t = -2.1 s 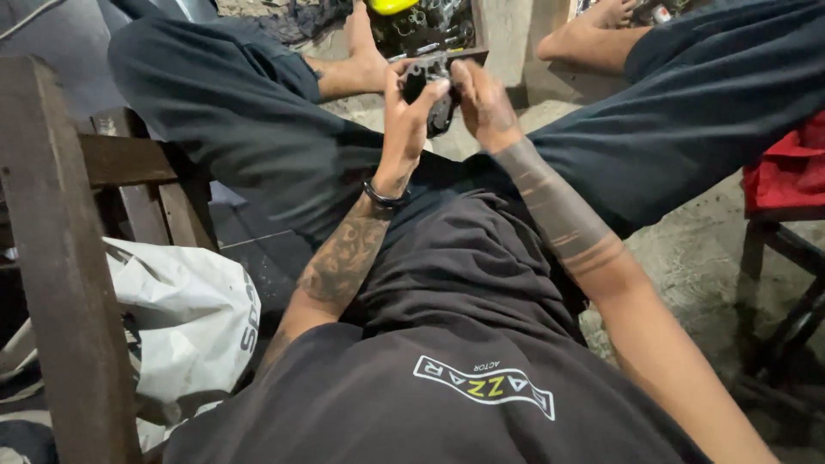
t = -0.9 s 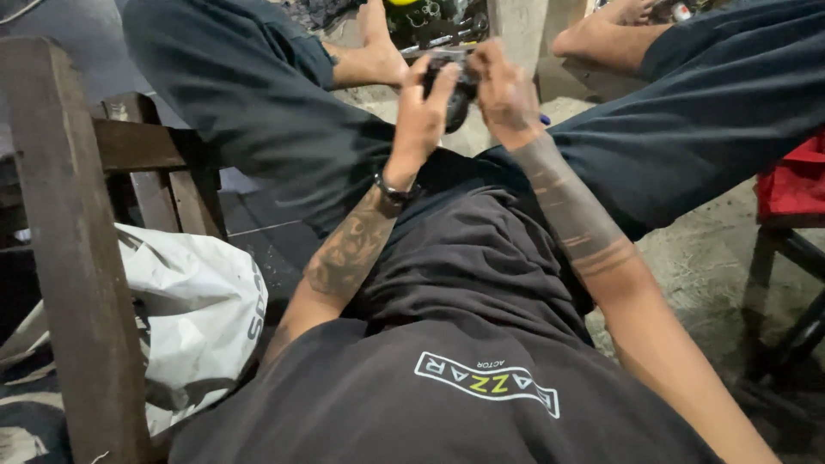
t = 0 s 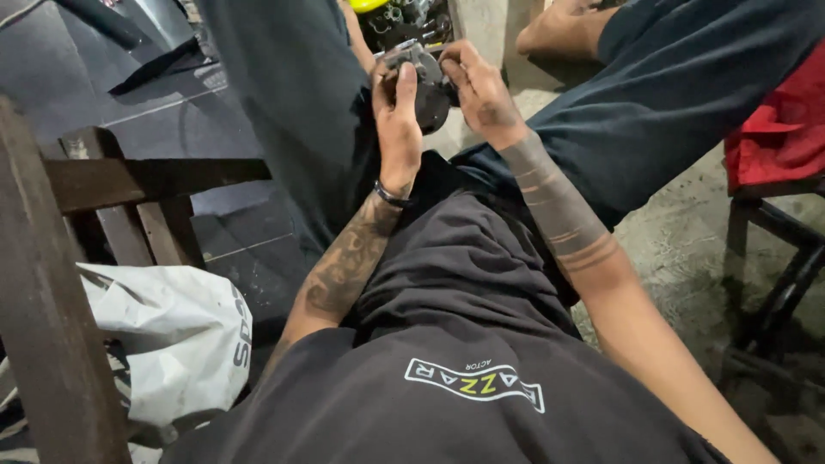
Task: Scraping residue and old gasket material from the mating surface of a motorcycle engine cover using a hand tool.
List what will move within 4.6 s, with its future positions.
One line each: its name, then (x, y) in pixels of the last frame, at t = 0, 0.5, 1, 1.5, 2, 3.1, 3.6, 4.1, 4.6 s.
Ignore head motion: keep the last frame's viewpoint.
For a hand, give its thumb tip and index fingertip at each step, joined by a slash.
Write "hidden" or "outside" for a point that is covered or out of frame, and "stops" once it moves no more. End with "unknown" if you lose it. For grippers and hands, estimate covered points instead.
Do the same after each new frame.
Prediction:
grey metal engine cover: (420, 85) (439, 93) (455, 116) (456, 132) (425, 114) (433, 41) (440, 46) stops
blue and black scraper tool: (445, 80) (593, 127) (577, 207) (483, 122) (448, 112) (488, 21) (491, 13) (476, 21) (464, 19)
left hand: (405, 75)/(404, 54) (412, 66)/(452, 66) (427, 90)/(460, 94) (444, 107)/(453, 89) (406, 94)/(413, 81) (413, 12)/(420, 10) (427, 19)/(433, 12) (430, 17)/(430, 5) (434, 13)/(437, 0)
right hand: (446, 68)/(440, 61) (616, 102)/(584, 93) (562, 196)/(565, 180) (517, 157)/(509, 121) (482, 152)/(469, 115) (496, 21)/(506, 21) (497, 14)/(511, 14) (493, 21)/(496, 27) (484, 27)/(485, 40)

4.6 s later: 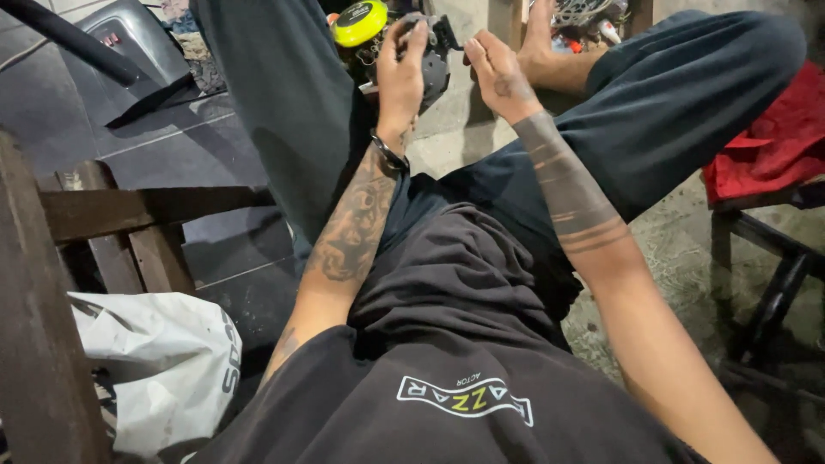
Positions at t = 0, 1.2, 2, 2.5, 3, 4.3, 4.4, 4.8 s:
blue and black scraper tool: (450, 37) (445, 46) (441, 52) (447, 41) (455, 38) (451, 38) (444, 44) (445, 44)
left hand: (420, 32)/(424, 21) (411, 29)/(416, 19) (406, 31)/(410, 24) (419, 30)/(420, 23) (427, 34)/(431, 27) (422, 37)/(427, 29) (406, 31)/(410, 26) (403, 30)/(405, 25)
right hand: (469, 44)/(471, 57) (467, 52)/(473, 69) (463, 58)/(469, 75) (470, 47)/(474, 64) (474, 41)/(477, 59) (471, 44)/(474, 57) (464, 51)/(468, 64) (464, 51)/(466, 63)

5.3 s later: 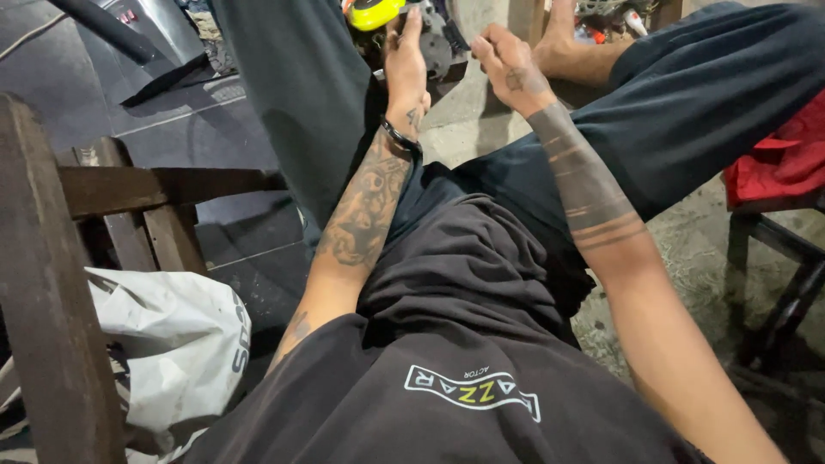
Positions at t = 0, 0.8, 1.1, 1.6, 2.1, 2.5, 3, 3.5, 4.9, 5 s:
grey metal engine cover: (437, 46) (441, 51) (452, 61) (448, 62) (446, 57) (452, 61) (438, 51) (441, 54) stops
left hand: (412, 20)/(413, 8) (418, 25)/(419, 16) (438, 30)/(443, 23) (434, 32)/(436, 23) (428, 28)/(434, 23) (436, 30)/(441, 23) (416, 26)/(420, 17) (423, 26)/(424, 17) (431, 28)/(436, 20) (421, 24)/(427, 17)
right hand: (479, 43)/(480, 53) (481, 47)/(481, 57) (486, 38)/(489, 47) (483, 44)/(486, 47) (480, 48)/(488, 52) (484, 42)/(489, 45) (478, 52)/(485, 51) (480, 47)/(484, 45) (487, 41)/(493, 34) (482, 48)/(489, 42)

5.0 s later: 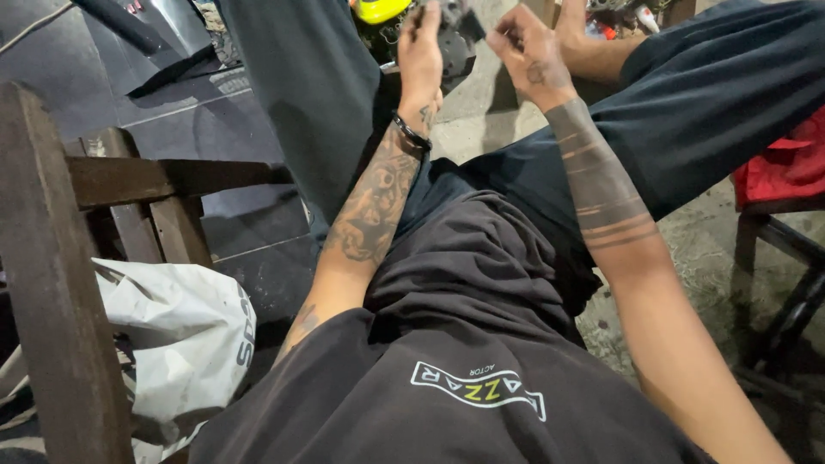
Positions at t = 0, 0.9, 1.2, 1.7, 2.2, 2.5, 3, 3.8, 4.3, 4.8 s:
grey metal engine cover: (451, 45) (445, 45) (461, 58) (465, 59) (462, 54) (458, 53) (460, 55) (458, 53) (451, 49) (444, 47)
blue and black scraper tool: (473, 28) (472, 32) (485, 21) (486, 19) (483, 24) (477, 26) (476, 29) (474, 30) (468, 35) (463, 43)
left hand: (429, 13)/(435, 5) (424, 15)/(425, 5) (452, 23)/(461, 19) (455, 23)/(463, 20) (448, 23)/(455, 13) (445, 20)/(449, 11) (451, 20)/(455, 10) (446, 18)/(452, 12) (429, 16)/(439, 10) (421, 19)/(427, 15)
right hand: (491, 38)/(499, 32) (485, 47)/(491, 36) (496, 33)/(500, 29) (497, 33)/(501, 26) (493, 36)/(498, 29) (491, 41)/(495, 36) (487, 46)/(489, 49) (486, 45)/(487, 43) (481, 55)/(480, 48) (478, 59)/(478, 51)

